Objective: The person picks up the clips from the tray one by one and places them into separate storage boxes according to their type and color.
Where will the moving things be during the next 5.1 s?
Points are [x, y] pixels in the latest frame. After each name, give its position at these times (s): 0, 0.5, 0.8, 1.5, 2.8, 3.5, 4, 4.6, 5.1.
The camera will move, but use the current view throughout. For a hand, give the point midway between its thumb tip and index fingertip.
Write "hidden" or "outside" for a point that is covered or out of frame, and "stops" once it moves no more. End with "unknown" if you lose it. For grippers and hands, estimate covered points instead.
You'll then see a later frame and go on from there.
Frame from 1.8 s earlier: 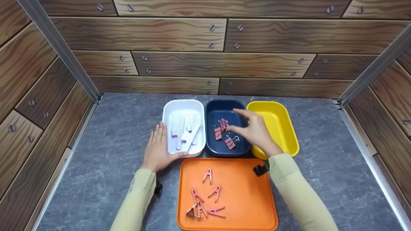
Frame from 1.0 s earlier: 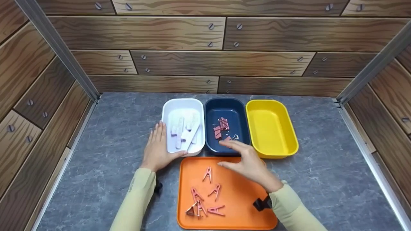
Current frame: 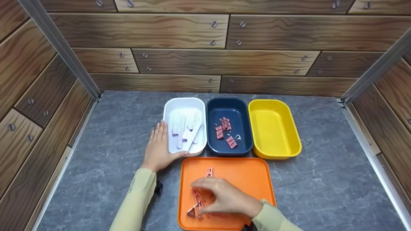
pink binder clip: [192, 212] [192, 212] [192, 212] [193, 211] [196, 206] [203, 193] [213, 175] [228, 150] [234, 128]
right hand: [200, 198] [195, 213] [196, 213] [203, 213] [203, 204] [211, 193] [221, 176] [234, 152] [242, 130]

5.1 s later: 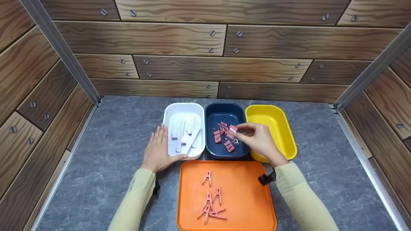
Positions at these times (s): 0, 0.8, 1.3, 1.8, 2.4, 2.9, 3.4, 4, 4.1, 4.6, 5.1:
pink binder clip: [232, 132] [228, 114] [224, 117] stops
right hand: [239, 134] [237, 116] [237, 112] [233, 112] [231, 119] [234, 126] [232, 145] [230, 161] [229, 164] [227, 175] [225, 185]

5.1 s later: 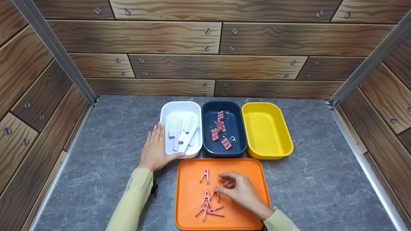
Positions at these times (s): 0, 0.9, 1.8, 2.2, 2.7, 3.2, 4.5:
pink clothespin: [216, 192] [216, 187] [227, 182] [226, 182] [227, 181] [229, 177] [262, 147]
right hand: [222, 183] [219, 186] [231, 183] [232, 185] [235, 184] [236, 180] [269, 151]

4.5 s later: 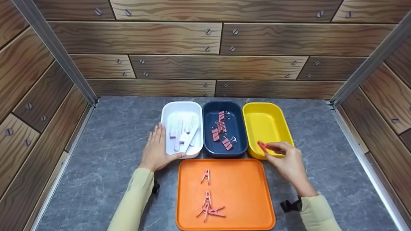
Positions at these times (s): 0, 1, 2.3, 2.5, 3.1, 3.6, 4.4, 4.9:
right hand: [270, 151] [275, 140] [257, 147] [251, 150] [233, 160] [220, 171] [212, 175] [215, 176]

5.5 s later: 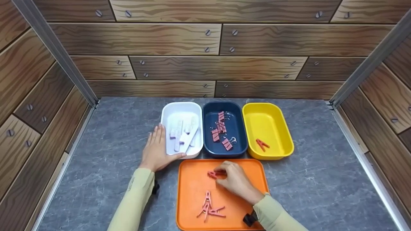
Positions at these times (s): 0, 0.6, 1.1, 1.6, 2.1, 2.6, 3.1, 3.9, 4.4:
pink clothespin: [214, 175] [218, 171] [221, 169] [228, 166] [235, 163] [242, 158] [248, 148] [260, 135] [264, 133]
right hand: [221, 176] [224, 173] [227, 171] [234, 168] [241, 166] [248, 161] [254, 152] [265, 140] [270, 136]

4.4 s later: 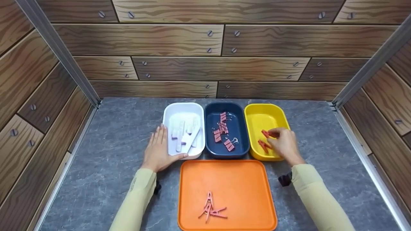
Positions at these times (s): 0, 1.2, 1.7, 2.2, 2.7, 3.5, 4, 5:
right hand: [272, 137] [272, 134] [267, 137] [261, 144] [254, 153] [240, 173] [234, 186] [227, 207]

